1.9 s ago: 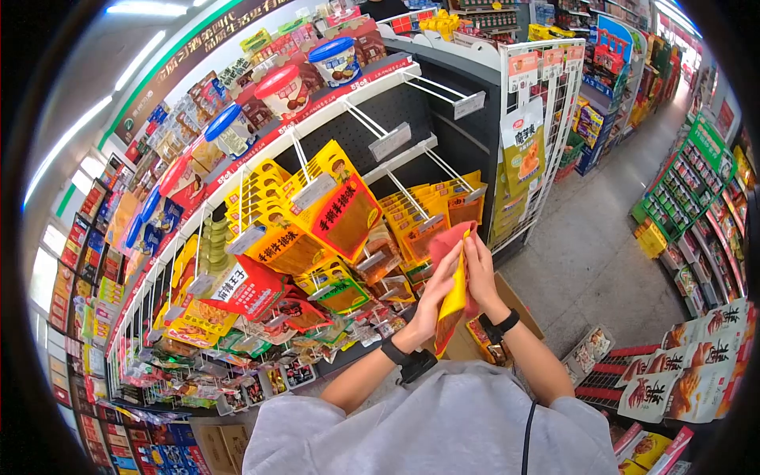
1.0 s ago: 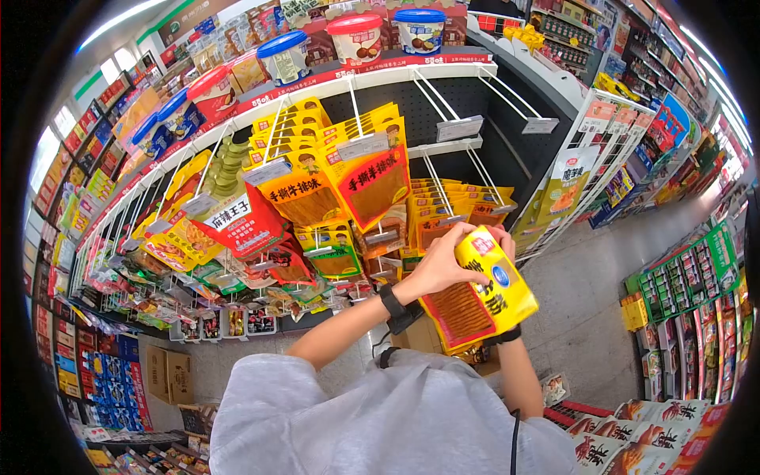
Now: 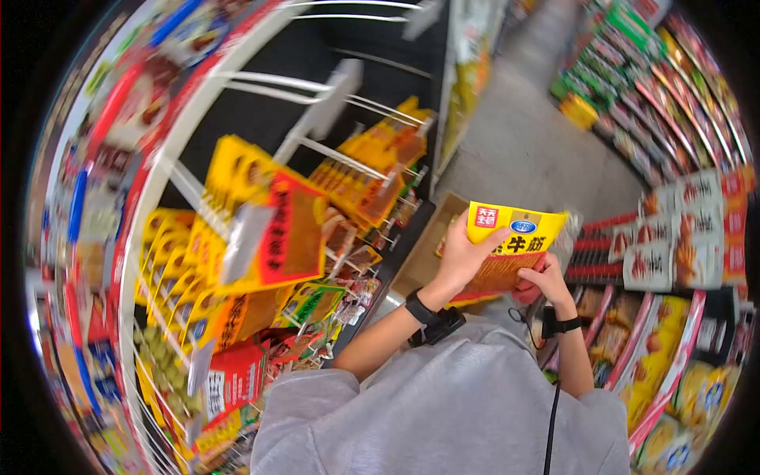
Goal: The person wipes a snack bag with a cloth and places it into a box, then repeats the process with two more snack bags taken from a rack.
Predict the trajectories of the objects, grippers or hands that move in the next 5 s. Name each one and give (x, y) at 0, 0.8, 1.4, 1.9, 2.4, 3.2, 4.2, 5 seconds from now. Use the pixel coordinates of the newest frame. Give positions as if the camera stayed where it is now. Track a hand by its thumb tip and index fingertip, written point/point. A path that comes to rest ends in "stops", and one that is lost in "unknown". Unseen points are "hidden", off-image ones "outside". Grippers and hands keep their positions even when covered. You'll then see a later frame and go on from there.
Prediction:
red cloth: (528, 280) (521, 307) (520, 321) (512, 312) (515, 234) (492, 306) (539, 284) (513, 256)
yellow snack bag with pink-bordered window: (501, 252) (462, 250) (457, 243) (464, 236) (464, 236) (464, 236) (464, 236) hidden
yellow snack bag with red label: (275, 228) (275, 228) (275, 228) (275, 228) (275, 228) (283, 239) (347, 254) (483, 250)
left hand: (508, 232)/(500, 219) (454, 259)/(454, 249) (447, 248)/(445, 239) (476, 255)/(481, 252) (393, 240)/(384, 234) (276, 286)/(270, 291) (323, 296)/(316, 303) (539, 304)/(492, 256)
right hand: (520, 272)/(519, 256) (525, 311)/(525, 300) (530, 322)/(522, 320) (521, 313)/(516, 305) (534, 245)/(519, 221) (501, 313)/(494, 288) (551, 280)/(541, 266) (529, 286)/(496, 264)

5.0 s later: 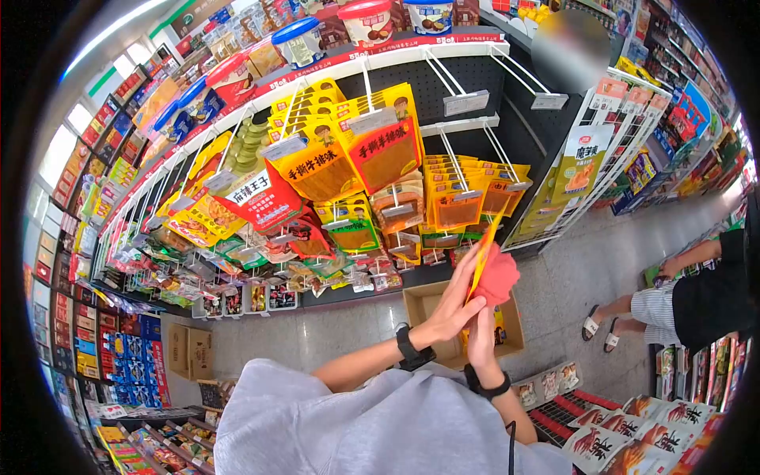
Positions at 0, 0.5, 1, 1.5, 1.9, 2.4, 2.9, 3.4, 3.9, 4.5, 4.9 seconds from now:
red cloth: (496, 277) (527, 252) (513, 255) (476, 268) (493, 269) (512, 274) (529, 278) (525, 283) (540, 268) (534, 274) (520, 282)
yellow snack bag with red label: (482, 259) (506, 257) (479, 286) (471, 259) (484, 258) (492, 266) (483, 292) (481, 291) (479, 310) (479, 306) hidden
left hand: (484, 302)/(482, 252) (487, 305)/(497, 256) (460, 265)/(491, 248) (445, 242)/(484, 240) (462, 256)/(494, 249) (482, 271)/(506, 263) (476, 278)/(503, 277) (476, 277)/(502, 279) (486, 290)/(504, 289) (487, 293)/(505, 286) unknown
right hand: (490, 304)/(483, 277) (496, 279)/(497, 253) (486, 274)/(500, 237) (444, 300)/(465, 261) (457, 296)/(475, 263) (474, 298)/(496, 266) (496, 294)/(520, 270) (490, 300)/(513, 276) (510, 287)/(524, 266) (506, 288)/(528, 266) (489, 301)/(507, 276)

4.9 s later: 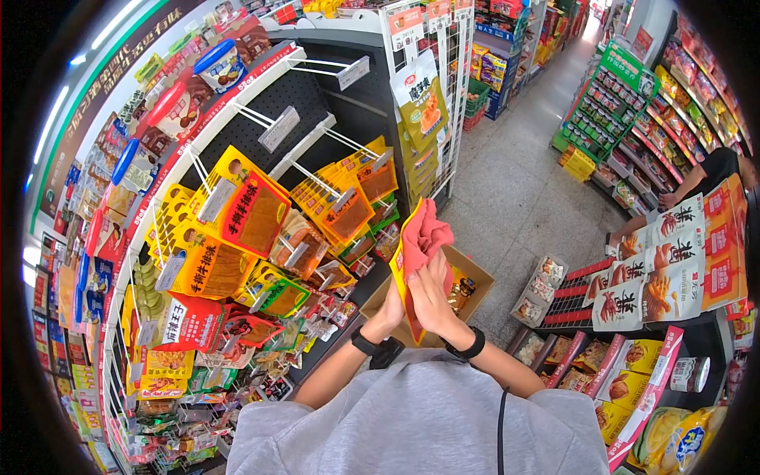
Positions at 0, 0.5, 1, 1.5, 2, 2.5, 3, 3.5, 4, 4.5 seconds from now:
red cloth: (425, 240) (427, 241) (478, 226) (507, 234) (480, 250) (473, 255) (454, 255) (465, 230) (476, 248) (487, 239)
yellow snack bag with red label: hidden hidden hidden (481, 241) (469, 235) (465, 234) (457, 254) (438, 257) (447, 264) (461, 257)
right hand: (409, 276)/(411, 243) (411, 279)/(411, 248) (451, 265)/(462, 231) (472, 274)/(489, 237) (437, 295)/(460, 254) (430, 297)/(454, 254) (449, 299)/(446, 267) (434, 272)/(458, 235) (474, 251)/(476, 237) (474, 253)/(476, 235)

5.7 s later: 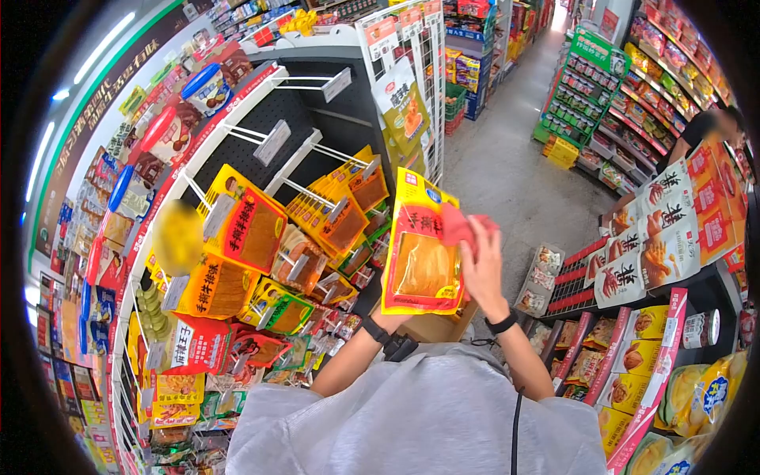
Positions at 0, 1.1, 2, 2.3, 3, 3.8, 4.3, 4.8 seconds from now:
red cloth: (464, 230) (471, 298) (418, 222) (420, 231) (417, 212) (278, 286) (287, 291) (306, 294)
yellow snack bag with red label: (423, 247) (416, 236) (412, 227) (407, 225) (410, 270) (337, 330) (323, 328) (321, 290)
left hand: (396, 256)/(426, 242) (389, 249)/(426, 243) (397, 253)/(417, 235) (396, 253)/(422, 233) (412, 268)/(417, 244) (314, 319)/(315, 281) (310, 318)/(314, 278) (318, 287)/(323, 261)
right hand: (467, 247)/(473, 219) (455, 265)/(452, 242) (408, 269)/(404, 236) (410, 280)/(409, 246) (416, 252)/(411, 221) (307, 322)/(295, 260) (320, 355)/(297, 289) (340, 347)/(318, 301)

